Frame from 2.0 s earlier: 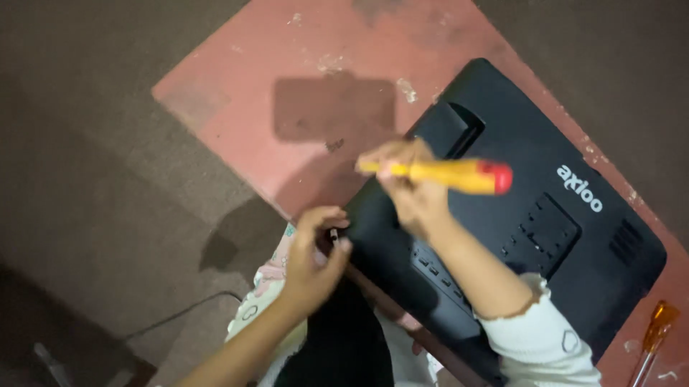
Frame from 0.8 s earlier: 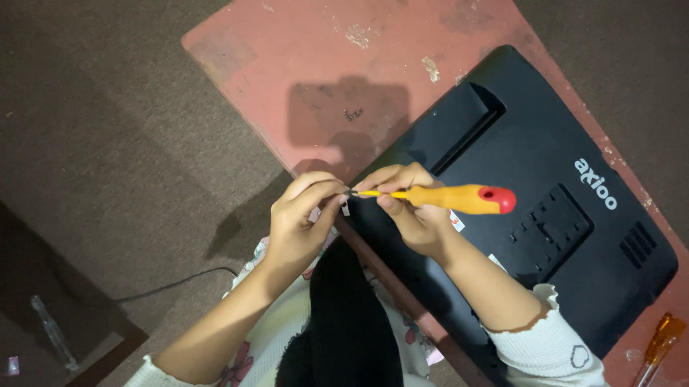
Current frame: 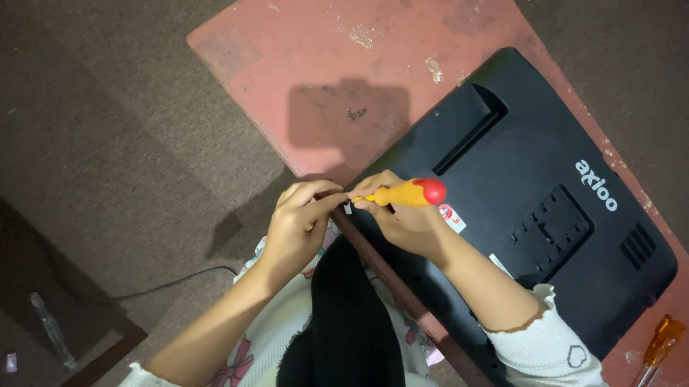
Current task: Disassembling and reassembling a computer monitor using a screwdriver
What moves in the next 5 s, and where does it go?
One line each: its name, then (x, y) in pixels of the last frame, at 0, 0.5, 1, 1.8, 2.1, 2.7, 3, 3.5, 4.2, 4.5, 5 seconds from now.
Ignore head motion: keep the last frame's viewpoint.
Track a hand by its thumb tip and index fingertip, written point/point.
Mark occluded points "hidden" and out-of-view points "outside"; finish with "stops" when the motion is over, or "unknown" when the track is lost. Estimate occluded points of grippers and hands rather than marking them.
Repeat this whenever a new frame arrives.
yellow screwdriver with red cap: (403, 195) (384, 192) (374, 197) (368, 201) (364, 199) (358, 188) (359, 195) (365, 209) (347, 185) (354, 188) (366, 193)
left hand: (334, 202)/(346, 196) (323, 203)/(344, 188) (334, 203)/(348, 194) (352, 202)/(349, 199) (350, 204)/(344, 199) (348, 201)/(346, 197) (354, 204)/(347, 190) (327, 199)/(343, 191) (343, 198)/(346, 183) (356, 209)/(347, 180) (357, 204)/(348, 199)
right hand: (357, 202)/(369, 195) (352, 204)/(359, 200) (349, 207)/(353, 203) (347, 203)/(349, 203) (341, 214)/(340, 198) (344, 205)/(349, 197) (343, 201)/(347, 196) (343, 208)/(352, 207) (347, 200)/(343, 193) (344, 200)/(346, 194) (350, 201)/(354, 197)

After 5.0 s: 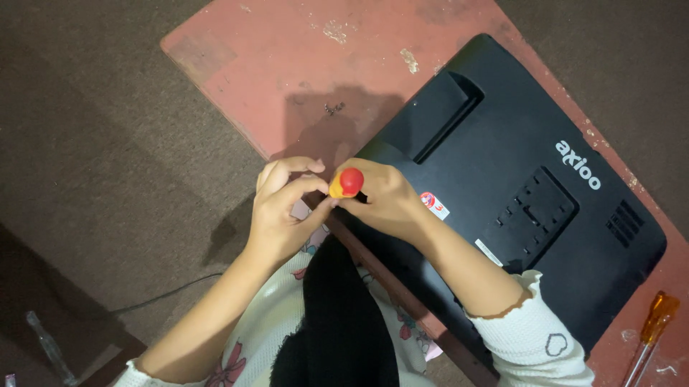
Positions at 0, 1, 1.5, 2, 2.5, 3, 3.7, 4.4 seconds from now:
yellow screwdriver with red cap: (346, 185) (352, 182) (324, 177) (340, 191) (333, 190) (354, 192) (322, 189) (340, 177)
left hand: (337, 195)/(327, 191) (342, 199)/(331, 186) (323, 191)/(331, 187) (335, 195)/(331, 187) (341, 194)/(338, 188) (334, 200)/(345, 190) (324, 194)/(330, 187) (342, 208)/(337, 181)
right hand: (330, 193)/(334, 190) (329, 198)/(336, 187) (322, 191)/(321, 190) (322, 199)/(327, 187) (336, 195)/(324, 160) (341, 202)/(332, 195) (306, 190)/(334, 192) (361, 162)/(342, 152)

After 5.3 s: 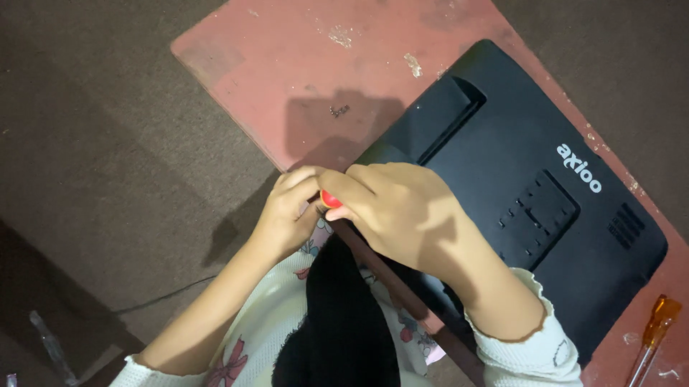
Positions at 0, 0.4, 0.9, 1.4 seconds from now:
yellow screwdriver with red cap: (329, 199) (333, 186) (341, 190) (330, 187)
right hand: (331, 202)/(328, 189) (323, 211)/(311, 140) (304, 208)/(366, 197) (370, 194)/(326, 168)

